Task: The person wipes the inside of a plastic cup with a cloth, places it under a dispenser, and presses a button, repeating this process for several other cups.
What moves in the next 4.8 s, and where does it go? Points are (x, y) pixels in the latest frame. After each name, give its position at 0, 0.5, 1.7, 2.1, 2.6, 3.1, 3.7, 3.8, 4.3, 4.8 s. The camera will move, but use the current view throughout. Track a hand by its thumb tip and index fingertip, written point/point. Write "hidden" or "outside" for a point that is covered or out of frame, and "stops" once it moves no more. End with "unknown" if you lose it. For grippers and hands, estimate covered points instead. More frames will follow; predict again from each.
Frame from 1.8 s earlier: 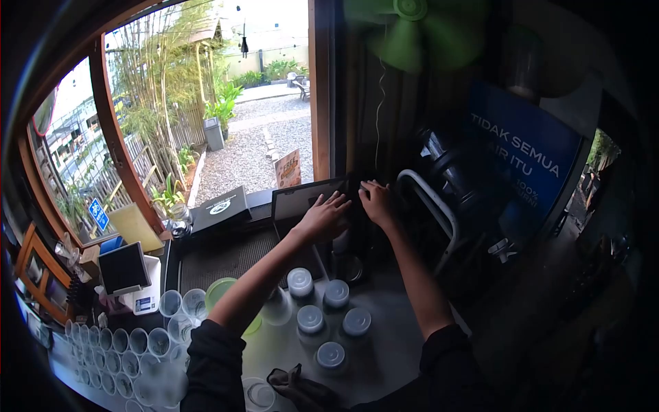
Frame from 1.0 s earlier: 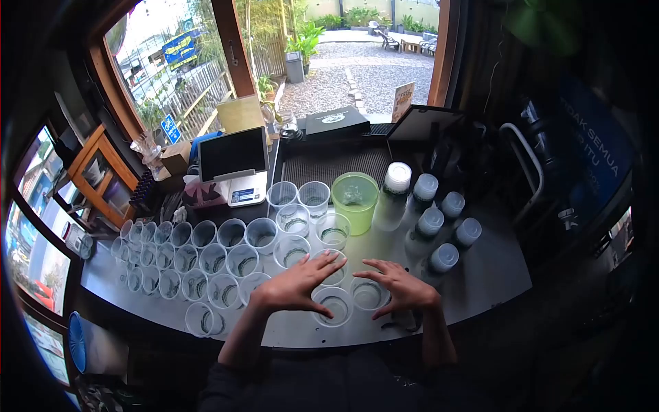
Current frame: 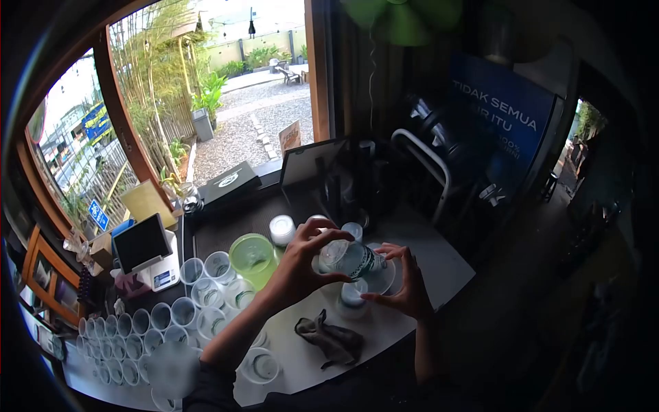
clear plastic cup with green print: (358, 266) (406, 146) (365, 144) (369, 140) (369, 140) (369, 140) (369, 140) (369, 140) (369, 140) hidden
clear plastic cup with green print: (247, 329) (247, 329) (247, 329) (247, 329) (247, 329) (255, 327) (312, 264) (332, 233) (407, 149) (371, 122)
left hand: (348, 280)/(350, 237) (370, 155)/(371, 139) (358, 164)/(363, 147) (342, 203)/(336, 187) (242, 333)/(234, 297) (255, 366)/(231, 309) (298, 255)/(298, 243) (305, 226)/(310, 222) (354, 167)/(352, 164) (369, 158)/(366, 145)
right hand: (363, 297)/(388, 255) (400, 151)/(429, 130) (360, 137)/(366, 145) (374, 145)/(365, 136) (261, 314)/(249, 307) (271, 335)/(267, 332) (326, 282)/(356, 232) (337, 276)/(372, 224) (414, 161)/(437, 149) (370, 120)/(378, 108)

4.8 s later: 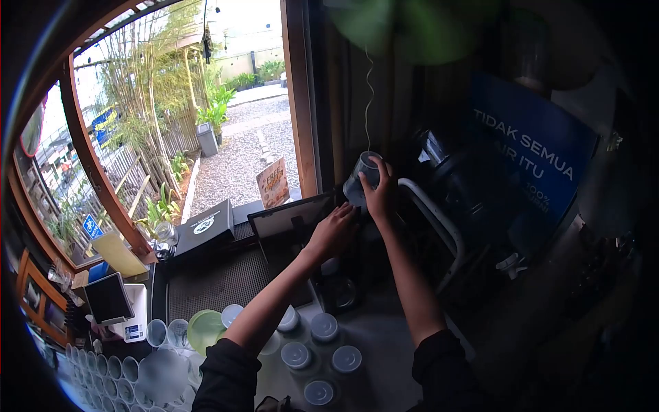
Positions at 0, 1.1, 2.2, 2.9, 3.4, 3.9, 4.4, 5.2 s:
clear plastic cup with green print: (362, 177) (356, 204) (356, 204) (356, 204) hidden hidden hidden hidden
clear plastic cup with green print: outside outside outside (392, 299) (371, 181) (356, 197) stops
left hand: (356, 227)/(355, 207) (252, 355)/(249, 317) outside/(206, 399) (322, 280)/(328, 262) (353, 224)/(353, 212) (354, 229)/(355, 214) (336, 272)/(325, 232) outside/(171, 390)
right hand: (361, 174)/(372, 156) (258, 334)/(249, 316) outside (407, 322)/(439, 290) (372, 181)/(388, 159) (353, 195)/(355, 197) (339, 224)/(349, 193) outside/(190, 404)

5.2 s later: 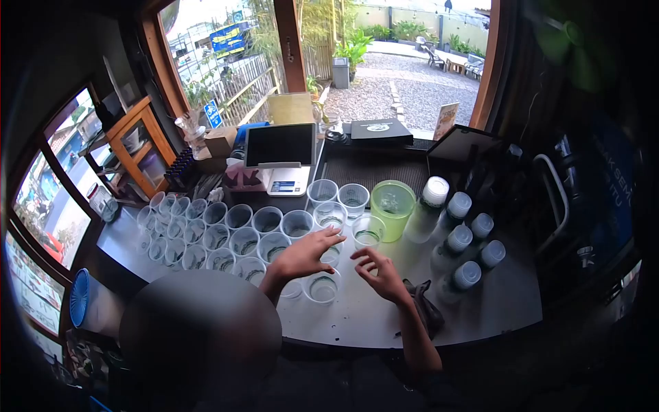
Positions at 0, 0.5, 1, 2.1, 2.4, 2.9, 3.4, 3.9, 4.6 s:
clear plastic cup with green print: (322, 285) (330, 289) (465, 249) (525, 139) (512, 152) stops
left hand: (332, 274)/(344, 237) (345, 273)/(349, 250) (457, 273)/(463, 210) (507, 162)/(510, 155) (511, 162)/(515, 154) (509, 170)/(513, 155) (465, 192)/(465, 157) (240, 287)/(247, 250) (209, 313)/(213, 302)
right hand: (356, 269)/(355, 258) (336, 308)/(342, 274) (468, 273)/(481, 228) (526, 135)/(534, 125) (518, 139)/(517, 142) (528, 145)/(526, 139) (481, 189)/(475, 176) (284, 285)/(279, 282) (234, 311)/(226, 304)

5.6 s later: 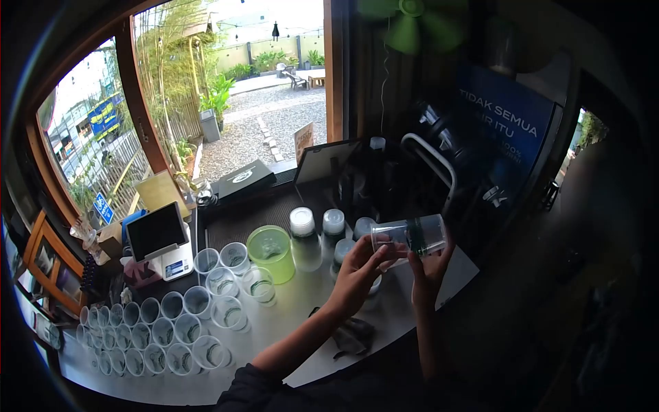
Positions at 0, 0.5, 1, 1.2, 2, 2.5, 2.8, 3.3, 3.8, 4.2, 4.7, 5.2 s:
clear plastic cup with green print: (409, 237) (429, 150) (378, 133) (378, 140) (377, 143) (377, 143) (377, 143) (377, 143) (377, 143) (377, 143) hidden hidden
clear plastic cup with green print: (258, 283) (258, 283) (258, 283) (258, 283) (258, 283) (258, 283) (256, 282) (268, 289) (323, 229) (422, 158) (384, 131) (378, 134)
left hand: (382, 247)/(390, 237) (371, 156)/(361, 144) (380, 157)/(377, 150) (379, 156)/(378, 148) (369, 162)/(363, 146) (224, 270)/(221, 254) (226, 305)/(223, 293) (261, 320)/(242, 281) (324, 247)/(315, 240) (372, 173)/(364, 171) (373, 163)/(376, 149) (374, 164)/(376, 150)
right hand: (408, 254)/(445, 225) (430, 155)/(449, 139) (375, 136)/(380, 123) (382, 123)/(381, 127) (376, 139)/(374, 136) (261, 271)/(260, 265) (256, 299)/(255, 291) (280, 293)/(281, 291) (319, 278)/(347, 244) (434, 182)/(451, 172) (387, 121)/(392, 114) (381, 119)/(383, 125)

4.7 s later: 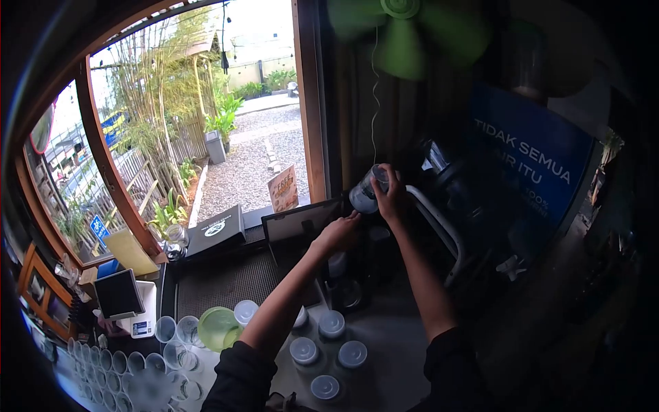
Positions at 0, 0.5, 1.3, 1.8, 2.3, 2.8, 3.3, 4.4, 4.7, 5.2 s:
clear plastic cup with green print: (189, 331) (189, 331) (189, 331) (189, 331) (175, 320) (165, 319) (327, 321) (362, 193) stops
left hand: (353, 234)/(358, 213) (354, 234)/(358, 214) (344, 243)/(340, 222) (155, 318)/(155, 332) (144, 348)/(143, 359) (151, 326)/(154, 296) (333, 348)/(322, 288) (362, 230)/(354, 225) (359, 232)/(353, 224) (359, 265)/(344, 240)
right hand: (372, 179)/(380, 166) (366, 174)/(370, 179) (342, 190)/(340, 179) (175, 321)/(169, 306) (186, 324)/(188, 323) (185, 343)/(185, 338) (326, 337)/(344, 293) (355, 197)/(365, 180) (362, 188)/(363, 186) (358, 207)/(362, 187)

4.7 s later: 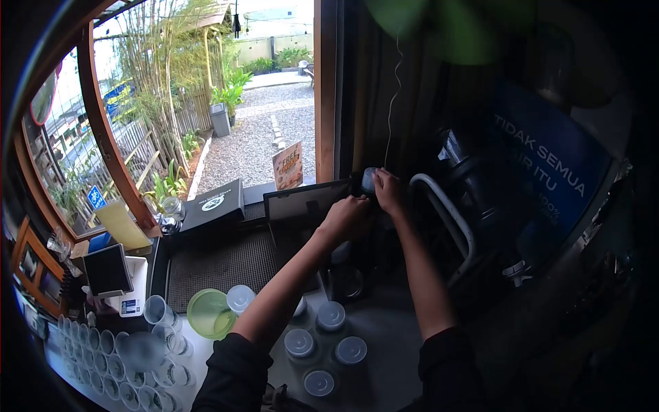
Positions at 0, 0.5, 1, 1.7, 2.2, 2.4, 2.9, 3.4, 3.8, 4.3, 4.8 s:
clear plastic cup with green print: (159, 311) (159, 311) (159, 311) (159, 303) (144, 316) (180, 329) (417, 211) (375, 171) (376, 173) (374, 180) hidden
left hand: (369, 219)/(363, 210) (367, 255)/(352, 226) (157, 307)/(165, 296) (131, 343)/(135, 332) (123, 328)/(125, 298) (188, 344)/(148, 297) (365, 233)/(348, 201) (384, 222)/(367, 214) (383, 221)/(365, 224) (385, 223)/(367, 226) (275, 313)/(261, 254)
right hand: (375, 171)/(376, 170) (369, 192)/(375, 170) (151, 281)/(143, 265) (169, 311)/(167, 307) (165, 334)/(167, 324) (213, 358)/(213, 315) (408, 223)/(449, 192) (368, 179)/(389, 153) (370, 183)/(388, 150) (370, 187)/(375, 171) (305, 202)/(314, 172)

